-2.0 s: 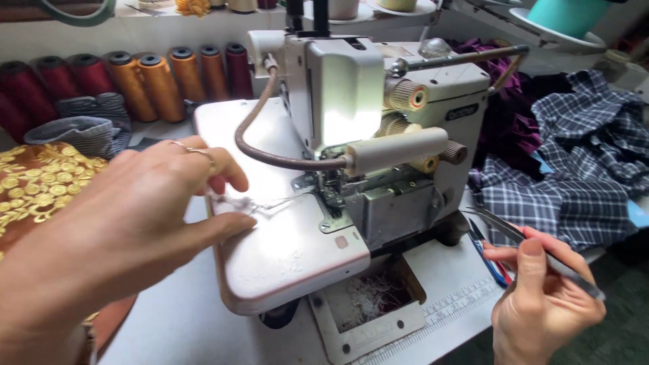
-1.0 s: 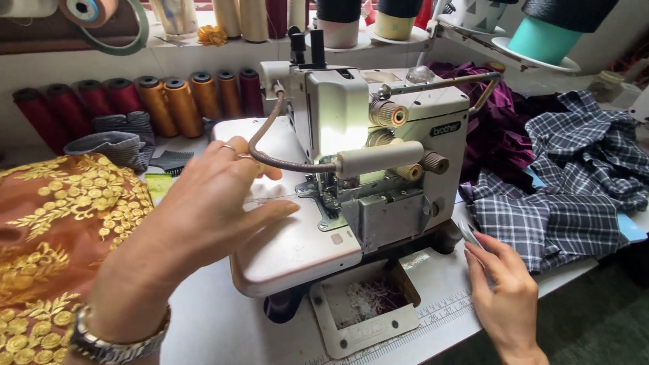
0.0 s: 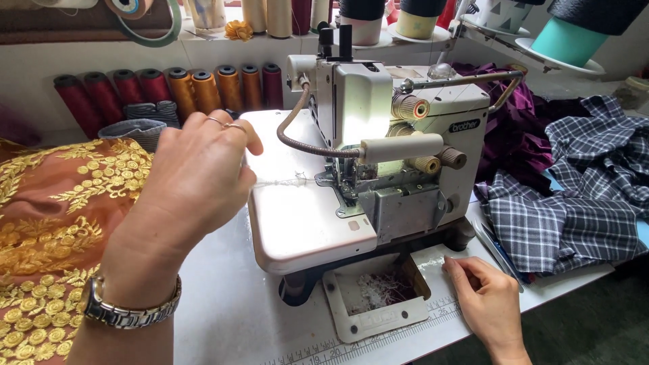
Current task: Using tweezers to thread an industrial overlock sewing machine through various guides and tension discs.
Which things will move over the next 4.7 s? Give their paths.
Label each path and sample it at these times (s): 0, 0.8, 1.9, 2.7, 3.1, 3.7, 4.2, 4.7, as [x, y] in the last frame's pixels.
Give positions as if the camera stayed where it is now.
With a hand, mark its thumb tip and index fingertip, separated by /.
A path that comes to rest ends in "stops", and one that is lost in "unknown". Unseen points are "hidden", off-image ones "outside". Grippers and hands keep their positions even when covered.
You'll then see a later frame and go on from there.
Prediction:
overlock thread chain: [282, 181] [319, 175] [319, 174] [320, 175] [319, 174] [315, 170] stops
left hand: [242, 164]/[258, 152] [312, 172]/[298, 186] [309, 170]/[297, 186] [306, 170]/[293, 186] [305, 169]/[290, 180] [303, 162]/[289, 169] [299, 158]/[281, 158] [295, 156]/[277, 153]

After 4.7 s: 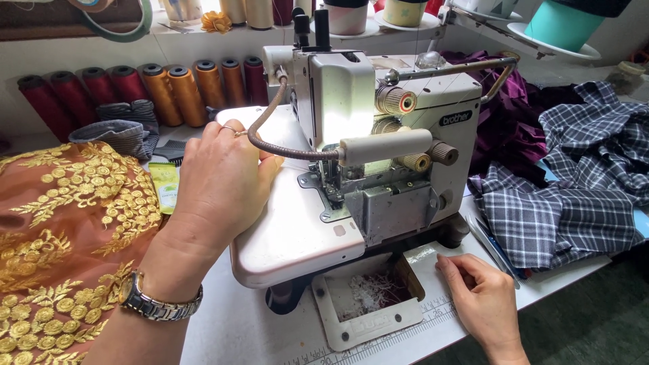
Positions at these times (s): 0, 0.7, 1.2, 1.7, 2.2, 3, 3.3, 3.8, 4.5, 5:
overlock thread chain: [296, 166] [292, 165] [288, 164] [284, 163] [278, 163] [266, 160] [262, 159] [278, 166] [296, 170] [291, 168]
left hand: [276, 156]/[256, 154] [268, 154]/[251, 153] [263, 153]/[250, 155] [254, 151]/[240, 153] [243, 148]/[229, 151] [220, 142]/[206, 148] [210, 142]/[197, 153] [292, 173]/[278, 166] [281, 165]/[269, 173] [267, 156]/[253, 159]

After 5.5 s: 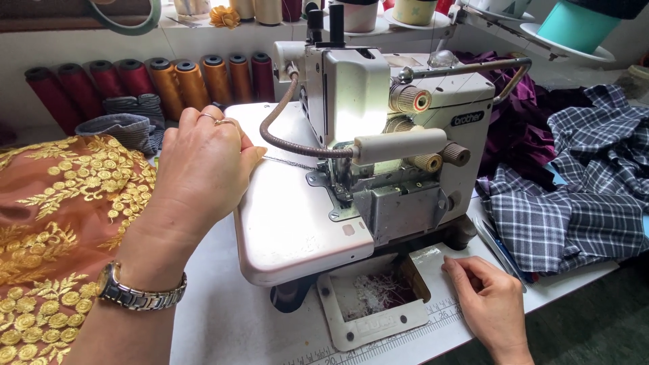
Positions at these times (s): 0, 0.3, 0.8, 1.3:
overlock thread chain: [290, 163] [284, 161] [273, 159] [295, 163]
left hand: [260, 150]/[243, 157] [249, 145]/[231, 150] [229, 141]/[212, 151] [282, 156]/[266, 153]

